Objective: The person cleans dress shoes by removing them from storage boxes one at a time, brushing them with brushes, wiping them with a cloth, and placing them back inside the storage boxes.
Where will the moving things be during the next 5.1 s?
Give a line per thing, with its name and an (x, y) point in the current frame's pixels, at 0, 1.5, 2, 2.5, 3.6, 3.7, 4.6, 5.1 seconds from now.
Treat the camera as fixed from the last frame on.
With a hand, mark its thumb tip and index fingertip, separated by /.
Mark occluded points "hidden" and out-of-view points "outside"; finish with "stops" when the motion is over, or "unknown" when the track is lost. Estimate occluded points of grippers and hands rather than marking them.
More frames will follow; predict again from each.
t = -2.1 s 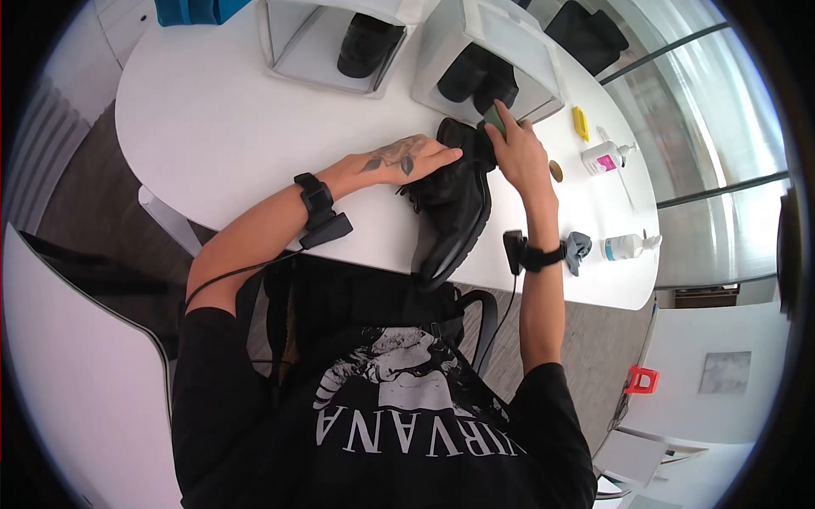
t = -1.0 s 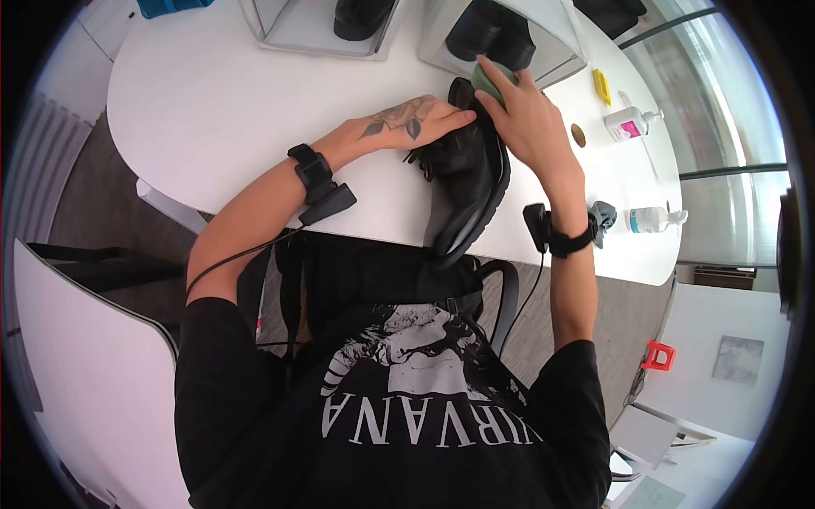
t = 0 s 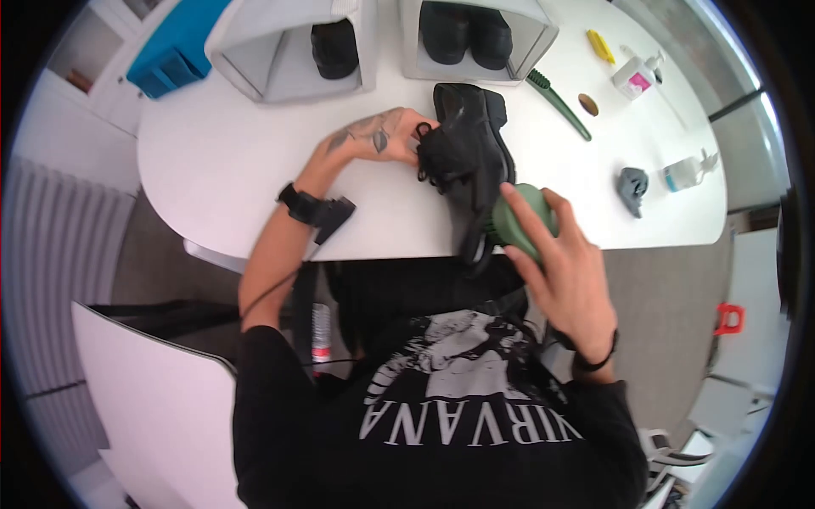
black leather dress shoe: (474, 165) (471, 112) (456, 136) (450, 144) (462, 115) (464, 117) (459, 136) (460, 116)
green oval scrub brush: (521, 216) (456, 148) (472, 62) (450, 91) (422, 144) (417, 162) (480, 68) (437, 153)
left hand: (418, 169)/(435, 150) (419, 104)/(452, 128) (428, 102)/(455, 116) (423, 100)/(448, 117) (423, 106)/(447, 119) (427, 110)/(448, 126) (428, 104)/(450, 122) (430, 107)/(446, 130)
right hand: (514, 249)/(510, 187) (452, 181)/(440, 123) (467, 85)/(455, 45) (450, 123)/(431, 81) (433, 173)/(403, 130) (428, 193)/(395, 151) (472, 105)/(451, 65) (449, 181)/(418, 138)

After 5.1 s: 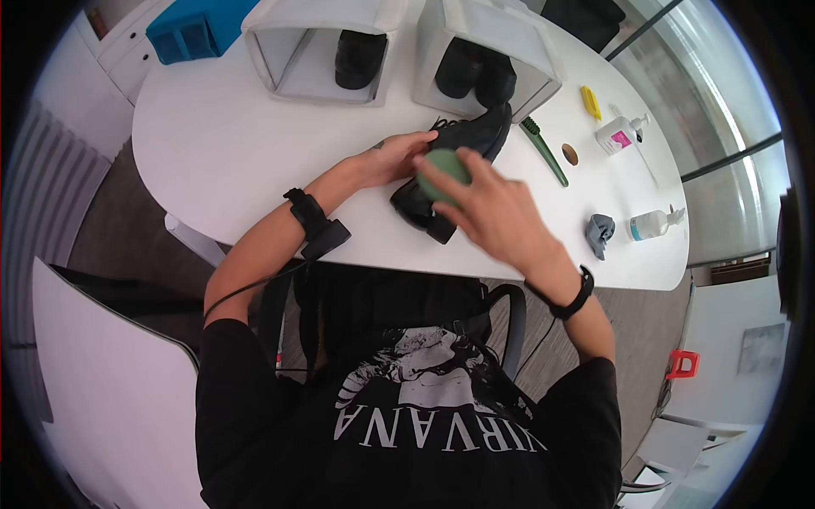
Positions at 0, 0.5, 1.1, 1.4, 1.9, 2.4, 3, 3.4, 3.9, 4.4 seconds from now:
black leather dress shoe: (460, 146) (457, 160) (460, 151) (452, 168) (443, 174) (466, 158) stops
green oval scrub brush: (442, 174) (419, 201) (432, 183) (493, 127) (472, 165) (494, 182) (526, 163) (524, 163) (532, 203) (571, 195)
left hand: (435, 133)/(443, 156) (434, 134)/(446, 156) (434, 133)/(448, 154) (437, 133)/(448, 152) (438, 133)/(450, 148) (458, 146)/(447, 162) (464, 176)/(406, 152) (470, 178)/(410, 153) (472, 178)/(412, 152) (464, 177)/(408, 153)
right hand: (447, 201)/(429, 158) (426, 231)/(399, 190) (436, 212)/(417, 166) (482, 153)/(477, 111) (466, 197)/(453, 153) (483, 208)/(485, 153) (511, 170)/(518, 137) (506, 175)/(513, 141) (534, 198)/(536, 173) (597, 222)/(609, 207)

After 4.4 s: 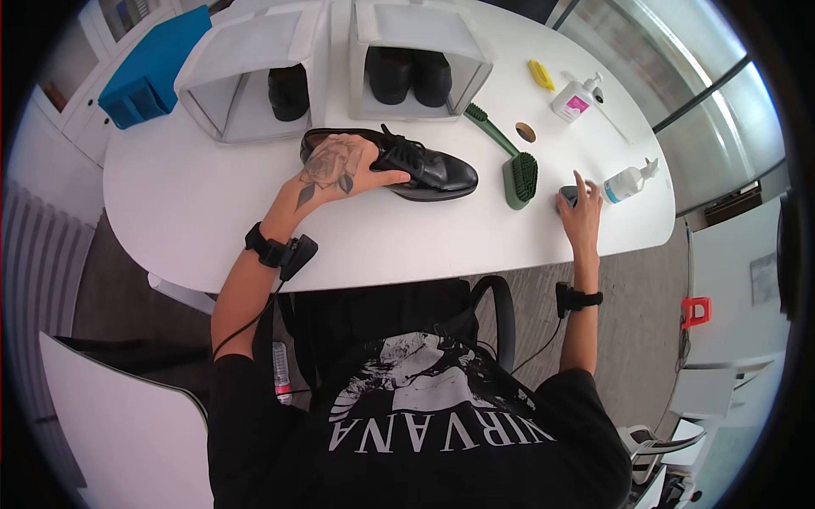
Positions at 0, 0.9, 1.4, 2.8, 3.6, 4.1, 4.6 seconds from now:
black leather dress shoe: (399, 163) (396, 161) (396, 162) (393, 158) (392, 158) (392, 158) (403, 146)
small gray cloth: (570, 199) (438, 177) (433, 190) (438, 145) (448, 157) (438, 172) (470, 125)
left hand: (406, 184)/(347, 173) (409, 169)/(348, 172) (407, 169)/(347, 173) (403, 167)/(355, 171) (407, 166)/(349, 173) (399, 173)/(353, 172) (380, 154)/(358, 158)
right hand: (563, 195)/(573, 176) (446, 188)/(440, 170) (442, 201)/(437, 185) (442, 146)/(438, 141) (457, 162)/(456, 154) (450, 181)/(450, 171) (474, 138)/(474, 129)

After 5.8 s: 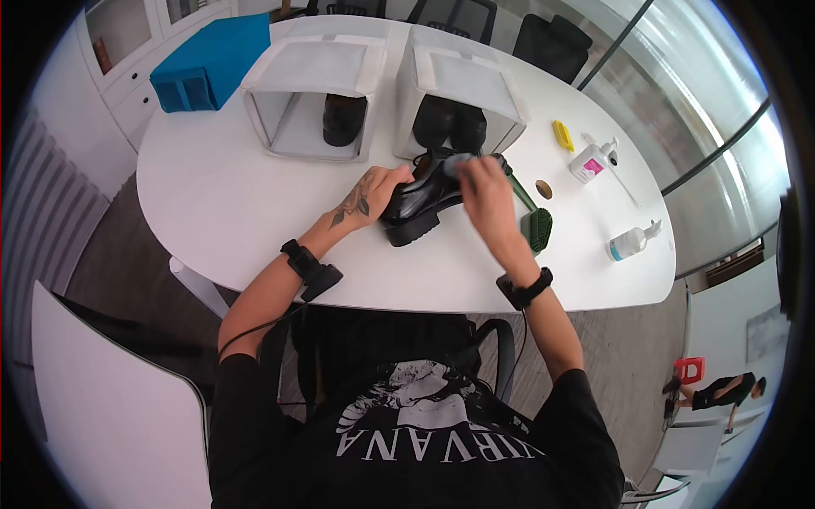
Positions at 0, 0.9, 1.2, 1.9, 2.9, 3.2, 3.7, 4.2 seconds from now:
black leather dress shoe: (437, 190) (439, 190) (438, 191) (439, 185) (435, 195) (450, 195) (447, 197) (445, 213)
small gray cloth: (457, 165) (477, 178) (470, 182) (417, 206) (442, 194) (506, 155) (490, 157) (487, 218)
left hand: (404, 171)/(404, 181) (413, 177)/(396, 188) (415, 180)/(395, 190) (407, 176)/(389, 187) (419, 188)/(408, 199) (437, 210)/(410, 211) (432, 188)/(405, 205) (402, 207)/(408, 195)
right hand: (460, 182)/(459, 173) (481, 189)/(483, 179) (471, 193)/(475, 183) (430, 215)/(427, 203) (455, 212)/(447, 200) (509, 157)/(506, 151) (495, 158)/(490, 151) (484, 215)/(485, 208)

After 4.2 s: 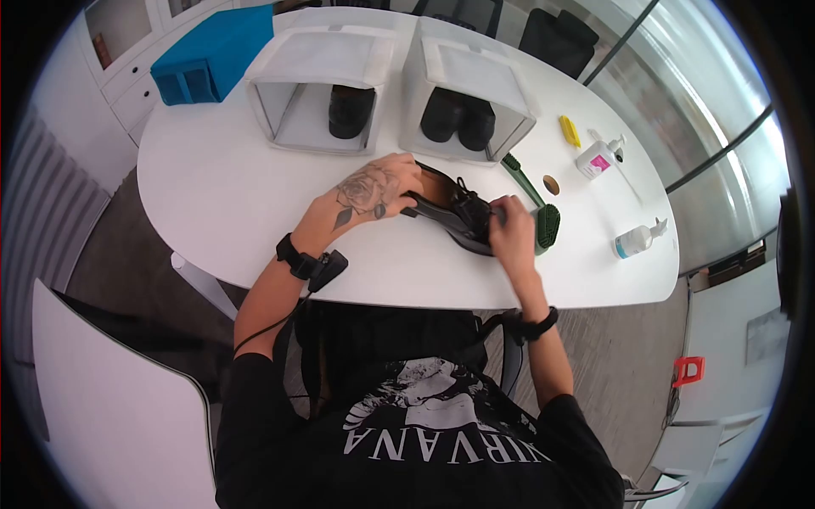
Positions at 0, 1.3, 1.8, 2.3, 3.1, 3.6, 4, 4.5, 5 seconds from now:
black leather dress shoe: (455, 209) (476, 237) (452, 234) (430, 225) (436, 220) (432, 226) (437, 223) (435, 225) (431, 230)
small gray cloth: (497, 214) (478, 274) (498, 227) (470, 187) (433, 247) (446, 192) (463, 162) (450, 167) (454, 202)
left hand: (411, 202)/(417, 189) (484, 211)/(490, 201) (465, 184)/(448, 188) (434, 163)/(411, 191) (440, 168)/(423, 186) (442, 169)/(422, 187) (445, 170)/(419, 188) (441, 167)/(422, 183) (438, 171)/(423, 185)
right hand: (494, 210)/(494, 204) (485, 281)/(488, 275) (501, 224)/(505, 218) (472, 187)/(471, 178) (446, 255)/(443, 243) (456, 196)/(453, 188) (471, 165)/(468, 157) (456, 167)/(454, 161) (465, 203)/(463, 197)

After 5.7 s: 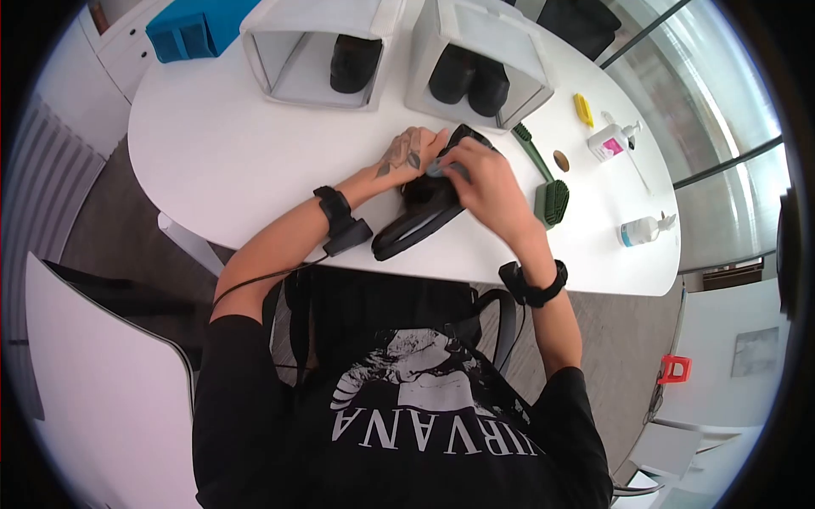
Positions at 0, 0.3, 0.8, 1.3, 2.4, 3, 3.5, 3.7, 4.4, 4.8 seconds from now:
black leather dress shoe: (430, 199) (442, 184) (464, 205) (461, 201) (443, 191) stops
small gray cloth: (439, 167) (406, 215) (467, 222) (483, 264) (445, 230) (439, 238) (443, 208) (473, 241) (464, 248) (452, 235)
left hand: (449, 140)/(427, 150) (454, 128)/(426, 147) (481, 184)/(453, 169) (484, 176)/(458, 172) (468, 155)/(440, 158) (449, 165)/(438, 154) (441, 171)/(444, 149) (413, 184)/(417, 171) (471, 154)/(446, 156) (469, 152)/(441, 157)
right hand: (451, 173)/(449, 165) (419, 219)/(413, 211) (476, 230)/(475, 222) (499, 268)/(491, 260) (468, 251)/(453, 232) (463, 260)/(446, 246) (457, 222)/(452, 213) (482, 250)/(476, 242) (475, 253)/(470, 246) (466, 244)/(463, 237)

